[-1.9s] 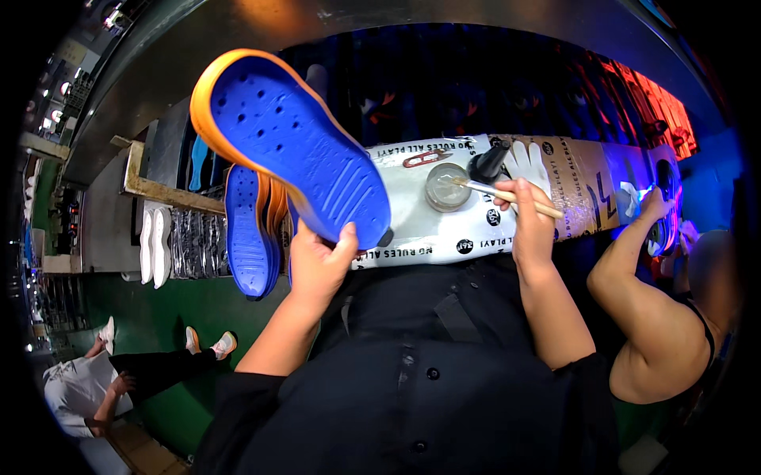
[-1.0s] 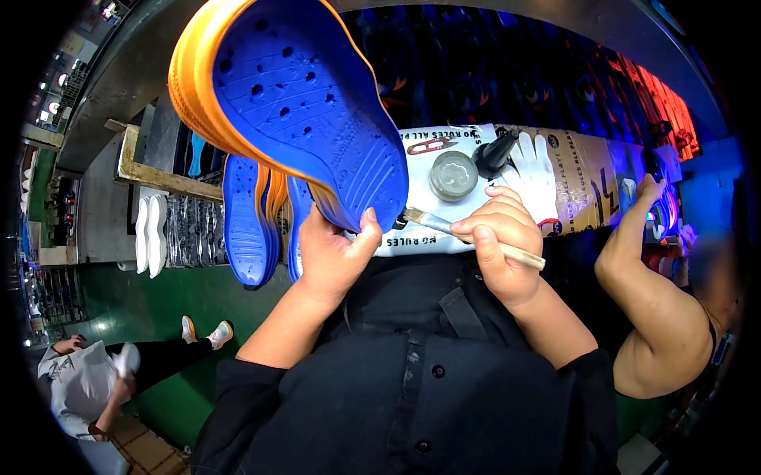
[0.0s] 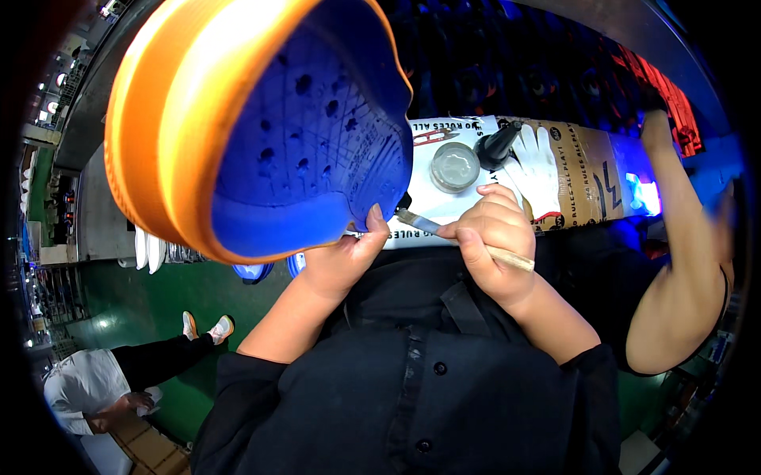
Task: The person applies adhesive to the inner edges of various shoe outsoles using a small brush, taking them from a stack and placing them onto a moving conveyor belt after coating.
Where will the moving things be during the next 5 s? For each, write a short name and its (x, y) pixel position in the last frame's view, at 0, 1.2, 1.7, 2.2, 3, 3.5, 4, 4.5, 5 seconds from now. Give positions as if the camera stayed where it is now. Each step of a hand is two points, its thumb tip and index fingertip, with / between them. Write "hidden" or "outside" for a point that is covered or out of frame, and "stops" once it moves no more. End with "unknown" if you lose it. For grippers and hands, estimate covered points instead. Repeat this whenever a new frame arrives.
small wooden-handled brush: (464, 237) (568, 245) (554, 227) (516, 210) (527, 220) (530, 222) (496, 241) (492, 241) (482, 246)
blue and orange shoe outsole: (297, 137) (515, 85) hidden hidden hidden hidden hidden hidden hidden
blue and orange shoe outsole: (251, 271) (251, 271) (245, 231) (243, 210) (264, 207) (275, 198) (331, 114) (342, 122) (342, 121)
left hand: (378, 207)/(371, 204) (617, 167)/(554, 78) outside (233, 253)/(221, 236) (256, 246)/(251, 245) (265, 244)/(278, 223) (377, 213)/(350, 175) (382, 217)/(360, 180) (386, 216)/(368, 184)
right hand: (457, 232)/(452, 237) (552, 219)/(537, 226) (563, 213)/(545, 220) (522, 196)/(504, 205) (542, 201)/(521, 212) (543, 203)/(519, 217) (497, 230)/(483, 238) (486, 235)/(480, 239) (473, 245)/(473, 243)

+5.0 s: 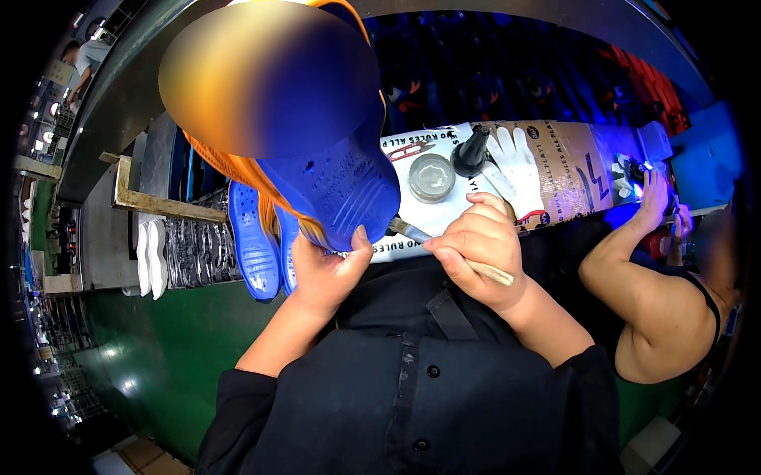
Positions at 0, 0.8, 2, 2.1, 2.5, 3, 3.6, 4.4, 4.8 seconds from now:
small wooden-handled brush: (452, 252) (453, 244) (530, 240) (564, 252) (549, 232) (508, 219) (509, 225) (456, 253) (452, 250)
blue and orange shoe outsole: (312, 148) (300, 133) (461, 67) (568, 67) hidden hidden hidden hidden hidden
blue and orange shoe outsole: (288, 237) (288, 237) (288, 237) (288, 237) (291, 233) (293, 229) (307, 210) (306, 154) (306, 149)
left hand: (362, 231)/(342, 204) (362, 223)/(336, 193) (455, 225)/(442, 118) (628, 142)/(570, 60) (675, 38)/(629, 20) (282, 257)/(271, 240) (295, 240)/(311, 228) (354, 231)/(338, 201) (353, 231)/(339, 202)
right hand: (442, 252)/(443, 250) (443, 239)/(443, 242) (532, 224)/(518, 233) (543, 224)/(528, 231) (558, 218)/(539, 226) (513, 203)/(494, 214) (521, 206)/(497, 220) (444, 248)/(444, 251) (444, 247)/(442, 247)

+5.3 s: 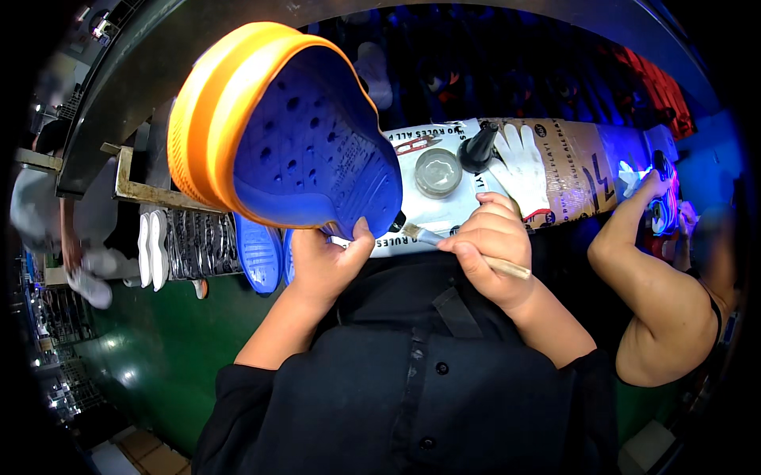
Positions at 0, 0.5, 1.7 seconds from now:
small wooden-handled brush: (466, 251) (465, 243) (528, 238)
blue and orange shoe outsole: (303, 142) (297, 164) (417, 117)
left hand: (364, 223)/(354, 204) (370, 220)/(366, 199) (430, 245)/(411, 127)
right hand: (451, 251)/(452, 249) (459, 240)/(452, 242) (528, 225)/(516, 231)

